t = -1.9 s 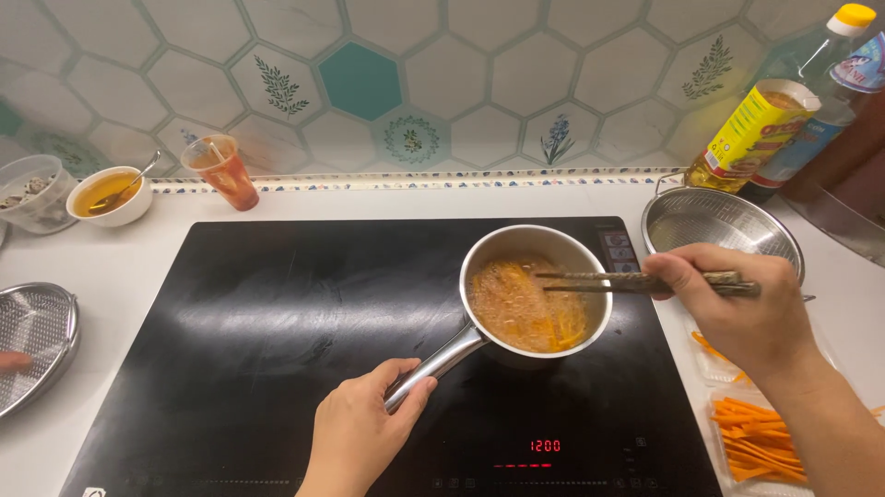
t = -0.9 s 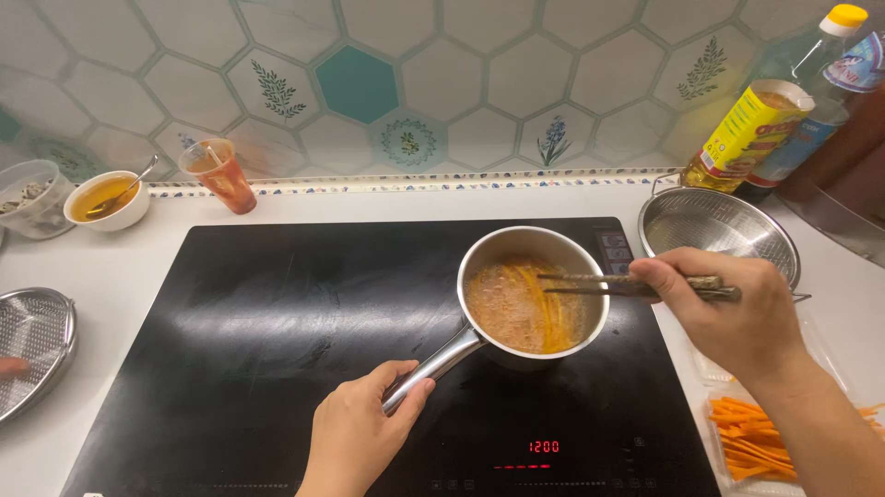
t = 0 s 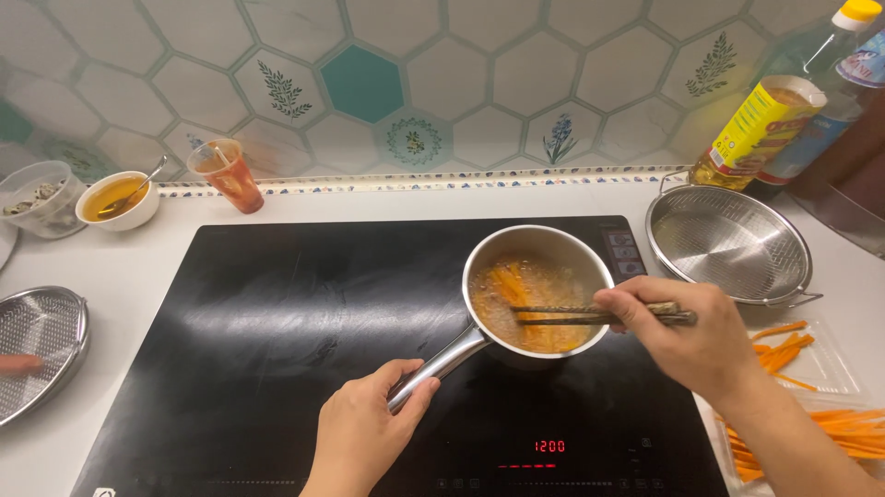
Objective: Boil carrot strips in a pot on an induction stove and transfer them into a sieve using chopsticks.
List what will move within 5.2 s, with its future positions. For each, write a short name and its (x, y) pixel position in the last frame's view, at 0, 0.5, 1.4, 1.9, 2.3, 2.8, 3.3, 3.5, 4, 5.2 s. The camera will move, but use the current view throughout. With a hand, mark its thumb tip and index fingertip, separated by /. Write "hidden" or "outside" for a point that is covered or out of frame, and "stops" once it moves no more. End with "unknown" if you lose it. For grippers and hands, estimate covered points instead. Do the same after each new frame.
pair of dark patterned chopsticks: (603, 315) (610, 311) (632, 294) (596, 320) (644, 290) (624, 309) (643, 286) (621, 309) (572, 319) (623, 306)
right hand: (609, 299)/(605, 297) (609, 301)/(608, 296) (636, 281)/(637, 279) (607, 313)/(599, 310) (659, 273)/(651, 272) (642, 290)/(631, 295) (656, 272)/(651, 269) (623, 297)/(619, 295) (590, 310)/(575, 311) (632, 296)/(619, 295)

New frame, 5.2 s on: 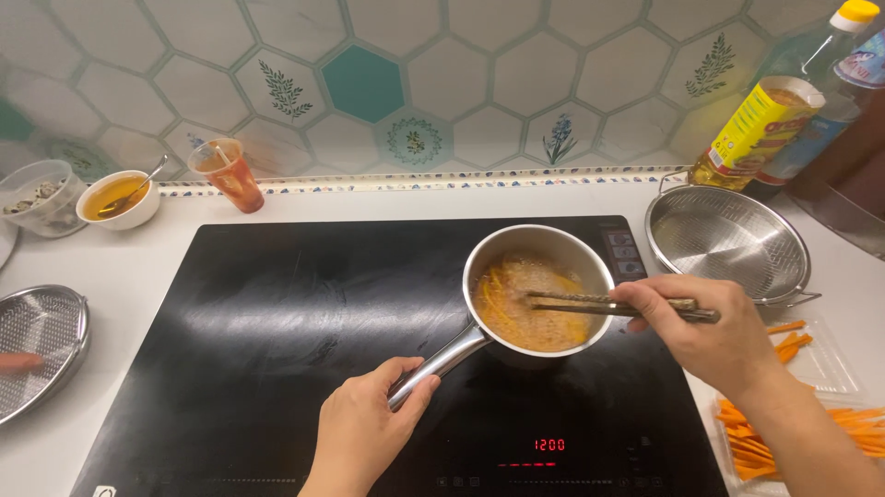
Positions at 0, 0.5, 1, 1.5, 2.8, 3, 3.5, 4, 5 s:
pair of dark patterned chopsticks: (622, 305) (631, 298) (651, 280) (653, 277) (639, 286) (662, 273) (659, 291) (637, 304) (665, 274)
right hand: (631, 295)/(619, 294) (637, 286)/(628, 283) (661, 261)/(649, 268) (706, 226)/(663, 259) (705, 236)/(664, 271) (711, 226)/(677, 262) (680, 261)/(661, 266) (660, 271)/(640, 286) (646, 243)/(635, 266)

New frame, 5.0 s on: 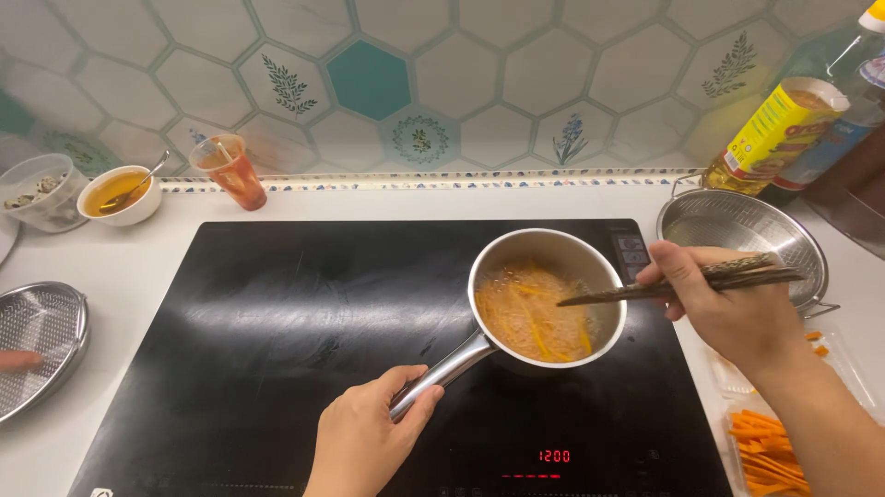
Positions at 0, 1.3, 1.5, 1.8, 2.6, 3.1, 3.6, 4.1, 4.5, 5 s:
pair of dark patterned chopsticks: (680, 284) (701, 301) (704, 299) (705, 301) (701, 304) (659, 307) (662, 292) (620, 321) (657, 312) (665, 319)
single cooked carrot strip: hidden (507, 296) (511, 293) (513, 294) (520, 290) (538, 284) hidden hidden hidden hidden
batch of cooked carrot strips: (535, 313) (552, 320) (552, 320) (552, 320) (552, 320) (552, 320) (547, 314) (546, 311) (543, 308) (554, 313)
left hand: (434, 391)/(423, 367) (480, 297)/(477, 292) (481, 292)/(482, 289) (492, 300)/(483, 290) (503, 315)/(495, 296) (405, 321)/(414, 320) (460, 395)/(452, 346) (459, 391)/(453, 342) (463, 393)/(451, 341) (563, 485)/(542, 469)
right hand: (660, 252)/(649, 275) (745, 254)/(692, 294) (747, 251)/(693, 291) (745, 255)/(693, 294) (732, 261)/(684, 294) (646, 291)/(628, 291) (642, 279)/(634, 276) (605, 309)/(598, 307) (634, 292)/(631, 294) (638, 303)/(641, 303)

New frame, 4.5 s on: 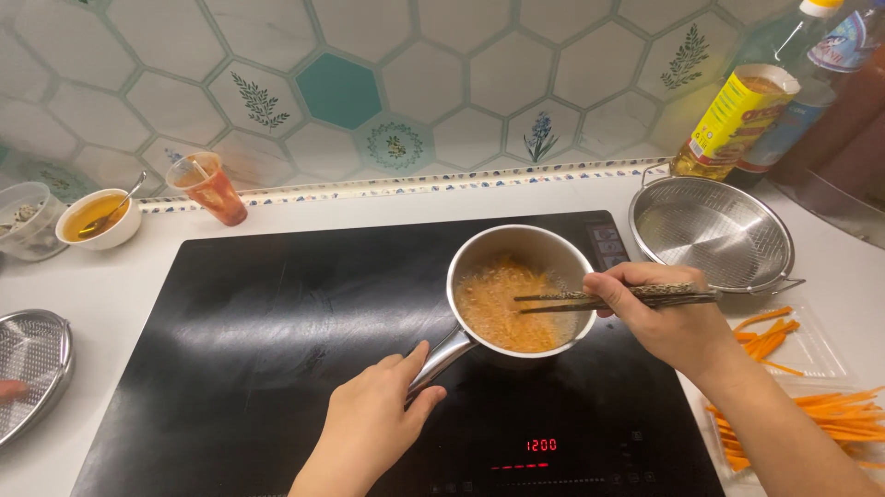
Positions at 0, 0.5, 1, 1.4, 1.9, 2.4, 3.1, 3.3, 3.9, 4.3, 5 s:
pair of dark patterned chopsticks: (617, 300) (623, 306) (606, 349) (550, 354) (603, 366) (547, 356) (506, 362) (521, 362) (504, 362) (501, 364) (587, 322)
small handful of carrot strips: (763, 337) (763, 337) (763, 337) (730, 330) (716, 342) (713, 314) (512, 302) (512, 302) (512, 302) (512, 302) hidden
left hand: (439, 393)/(425, 343) (542, 476)/(520, 461) (544, 335)/(591, 374) (540, 325)/(564, 350) (610, 358)/(628, 388) (548, 345)/(570, 372) (501, 342)/(525, 368) (518, 343)/(541, 371) (502, 347)/(525, 371) (500, 349)/(526, 372) (435, 355)/(423, 344)
right hand: (594, 282)/(593, 284) (596, 292)/(601, 292) (569, 346)/(579, 331) (684, 345)/(687, 324) (739, 358)/(724, 330) (740, 328)/(742, 318) (554, 268)/(548, 248) (687, 289)/(688, 286) (723, 336)/(731, 336) (550, 276)/(552, 262) (585, 313)/(579, 306)

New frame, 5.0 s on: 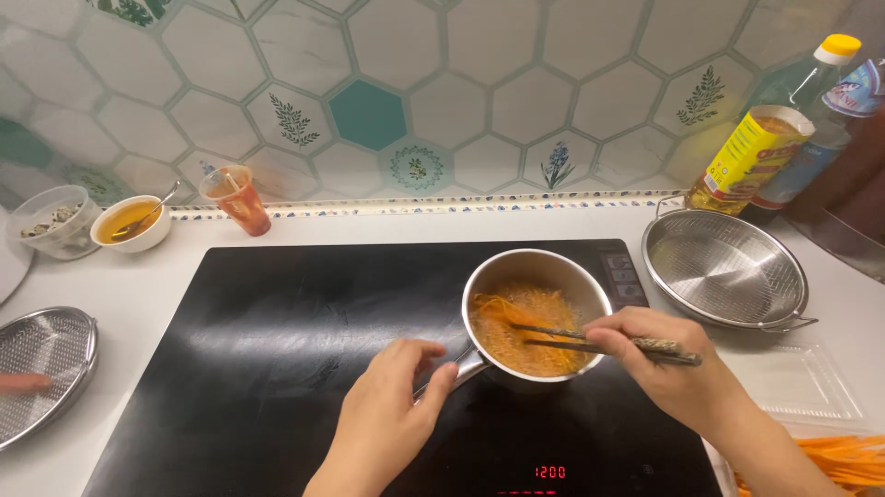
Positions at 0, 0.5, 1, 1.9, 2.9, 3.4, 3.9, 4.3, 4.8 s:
left hand: (452, 368)/(440, 356) (441, 408)/(424, 368) stops
right hand: (604, 334)/(597, 327) (583, 336)/(583, 332) (590, 325)/(587, 325) (603, 319)/(592, 321) (586, 330)/(582, 331) (598, 319)/(596, 317) stops

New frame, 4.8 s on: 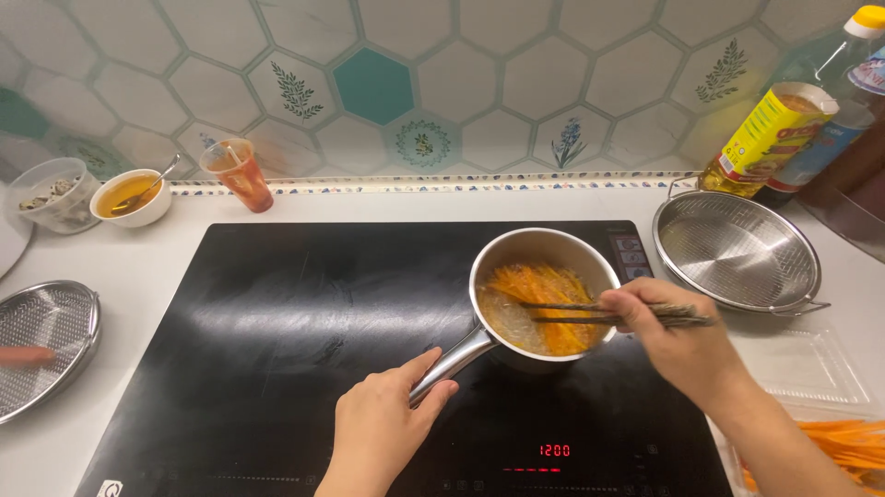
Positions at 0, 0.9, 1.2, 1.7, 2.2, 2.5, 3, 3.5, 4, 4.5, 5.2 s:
pair of dark patterned chopsticks: (618, 313) (615, 314) (644, 293) (603, 325) (632, 301) (646, 296) (632, 289) (635, 299) (587, 327) (590, 301) (643, 308)
left hand: (451, 384)/(436, 348) (453, 388)/(436, 349) (452, 387)/(435, 348) (452, 388)/(437, 349) (453, 389)/(437, 349) (452, 388)/(438, 349) (453, 387)/(439, 349) (453, 388)/(437, 349) (452, 388)/(438, 349) (455, 392)/(439, 351) (466, 303)/(463, 298)
right hand: (612, 305)/(607, 305) (613, 302)/(606, 304) (641, 277)/(634, 281) (611, 302)/(598, 307) (637, 274)/(625, 287) (657, 262)/(645, 290) (636, 263)/(621, 276) (629, 282)/(618, 288) (590, 311)/(583, 319) (599, 285)/(584, 289) (705, 269)/(646, 306)

